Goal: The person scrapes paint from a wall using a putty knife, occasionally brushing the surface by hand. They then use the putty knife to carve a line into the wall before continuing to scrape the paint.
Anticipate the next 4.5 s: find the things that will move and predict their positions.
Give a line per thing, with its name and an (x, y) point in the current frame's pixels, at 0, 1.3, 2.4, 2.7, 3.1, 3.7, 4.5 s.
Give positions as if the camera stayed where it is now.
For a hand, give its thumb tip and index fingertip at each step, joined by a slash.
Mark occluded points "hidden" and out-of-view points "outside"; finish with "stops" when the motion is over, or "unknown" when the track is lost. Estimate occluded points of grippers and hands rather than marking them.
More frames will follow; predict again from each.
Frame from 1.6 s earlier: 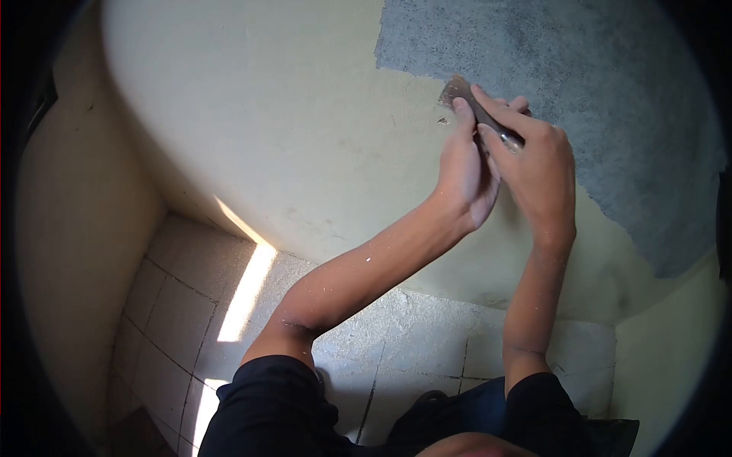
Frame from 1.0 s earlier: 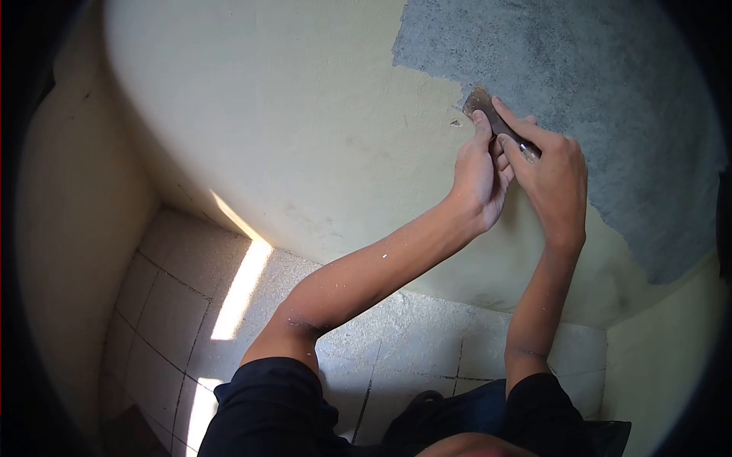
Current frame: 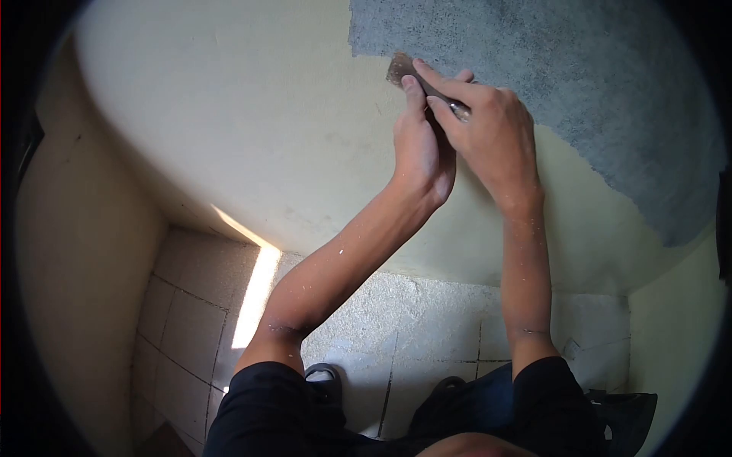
wooden-handled putty knife: (443, 102) (435, 107) (402, 103) (455, 111) (454, 115) (426, 108) (452, 108)
left hand: (407, 77)/(457, 73) (408, 88)/(464, 80) (373, 85)/(430, 74) (418, 92)/(475, 83) (414, 93)/(464, 83) (392, 95)/(445, 84) (408, 90)/(459, 76)
right hand: (438, 99)/(425, 67) (432, 101)/(414, 74) (396, 100)/(382, 68) (443, 108)/(430, 76) (447, 113)/(431, 77) (418, 102)/(406, 73) (445, 110)/(426, 74)

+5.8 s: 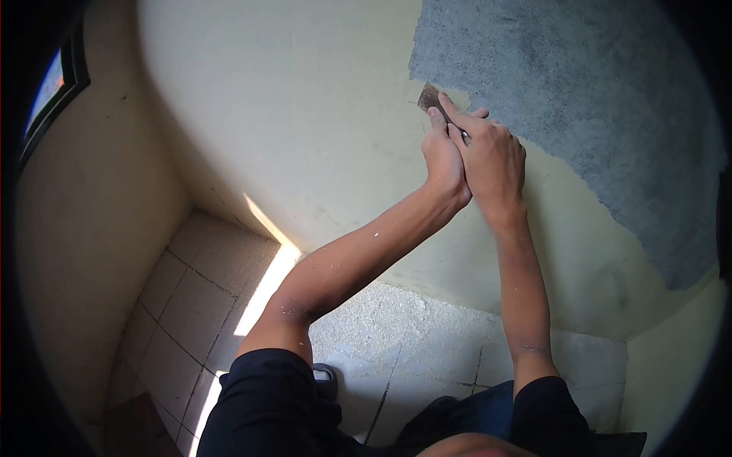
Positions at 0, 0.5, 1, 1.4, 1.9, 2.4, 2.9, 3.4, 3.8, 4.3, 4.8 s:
wooden-handled putty knife: (460, 130) (438, 128) (500, 84) (565, 92) (638, 164) (582, 142) (506, 55) (481, 71) (490, 78) (477, 85) (481, 72)
left hand: (430, 110)/(476, 107) (415, 107)/(458, 107) (458, 67)/(493, 65) (533, 90)/(568, 103) (455, 105)/(442, 59) (477, 200)/(468, 200) (304, 27)/(364, 37) (223, 43)/(270, 21) (233, 38)/(287, 18) (231, 36)/(290, 16) (238, 36)/(297, 18)
right hand: (451, 127)/(447, 98) (435, 125)/(431, 98) (527, 94)/(527, 58) (607, 97)/(598, 63) (684, 187)/(681, 147) (631, 120)/(615, 123) outside/(526, 37) (513, 25)/(501, 65) (531, 35)/(520, 79) (506, 45)/(501, 84) (503, 33)/(496, 74)

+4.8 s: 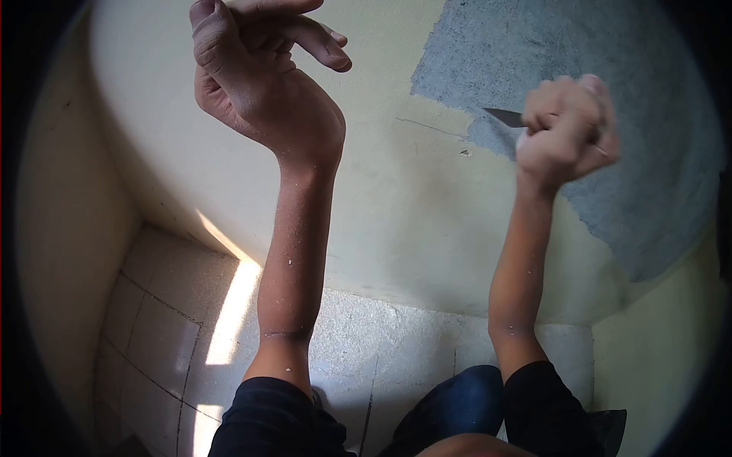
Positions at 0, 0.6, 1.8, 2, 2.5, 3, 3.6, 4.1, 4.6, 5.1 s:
wooden-handled putty knife: (530, 120) (552, 136) (558, 125) (525, 126) (497, 132) (551, 127) (534, 129) (530, 132) (503, 126) (511, 111)
left hand: (200, 25)/(301, 2) (139, 42)/outside (132, 55)/outside (124, 60)/outside (163, 48)/outside (138, 57)/(248, 1) (121, 64)/outside (84, 77)/outside (81, 68)/outside (66, 85)/outside
right hand: (566, 83)/(547, 128) (593, 102)/(567, 140) (617, 95)/(588, 141) (574, 86)/(553, 130) (527, 82)/(515, 122) (606, 103)/(579, 144) (558, 96)/(537, 132) (583, 98)/(565, 149) (539, 80)/(524, 122) (547, 68)/(532, 114)

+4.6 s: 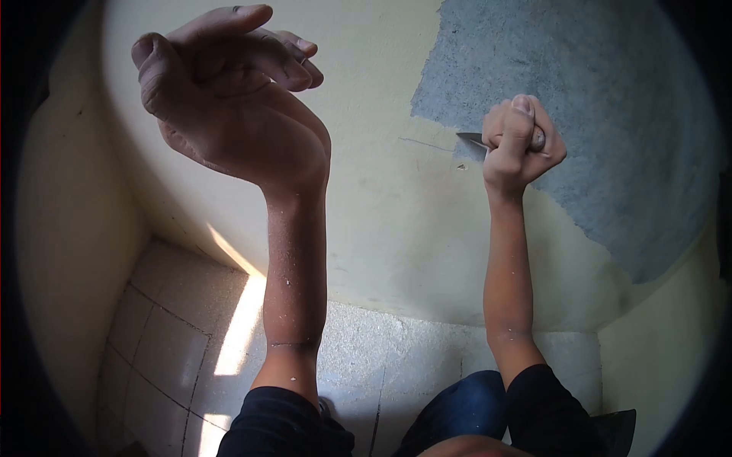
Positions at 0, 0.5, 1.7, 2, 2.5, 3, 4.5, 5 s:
wooden-handled putty knife: (491, 141) (496, 128) (471, 152) (469, 149) (509, 135) (502, 127) (472, 143) (471, 130)
left hand: (144, 76)/(254, 20) (129, 88)/(249, 32) (108, 102)/(211, 20) (98, 107)/(190, 29) (103, 108)/(174, 39) (125, 113)/(210, 47) (92, 110)/(157, 72) (80, 105)/(122, 90)
right hand: (519, 99)/(509, 136) (525, 88)/(515, 129) (492, 109)/(488, 150) (487, 105)/(482, 144) (535, 102)/(527, 144) (549, 91)/(538, 139) (497, 95)/(486, 135) (502, 83)/(488, 125)

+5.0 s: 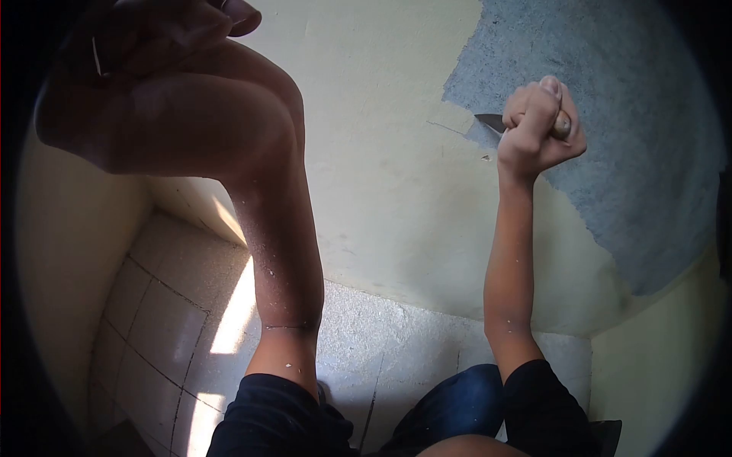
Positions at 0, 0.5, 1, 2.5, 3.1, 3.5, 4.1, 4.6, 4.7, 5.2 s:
wooden-handled putty knife: (512, 122) (509, 114) (492, 131) (540, 105) (481, 132) (491, 122) (516, 130) (504, 124) (484, 138) (607, 191)
left hand: (86, 50)/(138, 30) (94, 66)/(129, 59) (95, 74)/(138, 54) (96, 74)/(152, 26) (117, 53)/(155, 38) (116, 55)/(157, 49) (91, 99)/(138, 78) (108, 79)/(165, 56) (134, 43)/(204, 2) (544, 165)/(539, 141)
right hand: (548, 80)/(530, 119) (553, 74)/(533, 116) (524, 78)/(510, 118) (595, 65)/(576, 119) (506, 78)/(492, 117) (523, 74)/(510, 116) (551, 93)/(529, 133) (542, 79)/(524, 117) (520, 87)/(507, 123) (675, 235)/(650, 227)

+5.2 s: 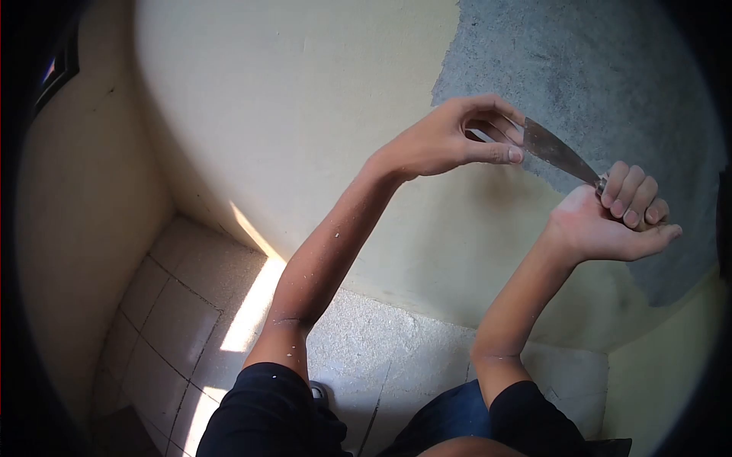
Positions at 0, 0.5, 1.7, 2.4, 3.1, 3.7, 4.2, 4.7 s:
wooden-handled putty knife: (596, 182) (493, 136) (451, 188) (456, 184) (461, 174) (452, 190) (453, 180) (461, 176)
left hand: (524, 158)/(522, 136) (487, 58)/(483, 61) (453, 146)/(469, 170) (460, 135)/(478, 163) (464, 126)/(477, 150) (452, 140)/(470, 165) (458, 127)/(470, 160) (460, 129)/(478, 149)
right hand: (678, 225)/(646, 216) (504, 147)/(502, 115) (451, 175)/(435, 184) (458, 170)/(440, 182) (464, 158)/(449, 173) (455, 174)/(438, 187) (457, 161)/(444, 176) (464, 161)/(453, 177)

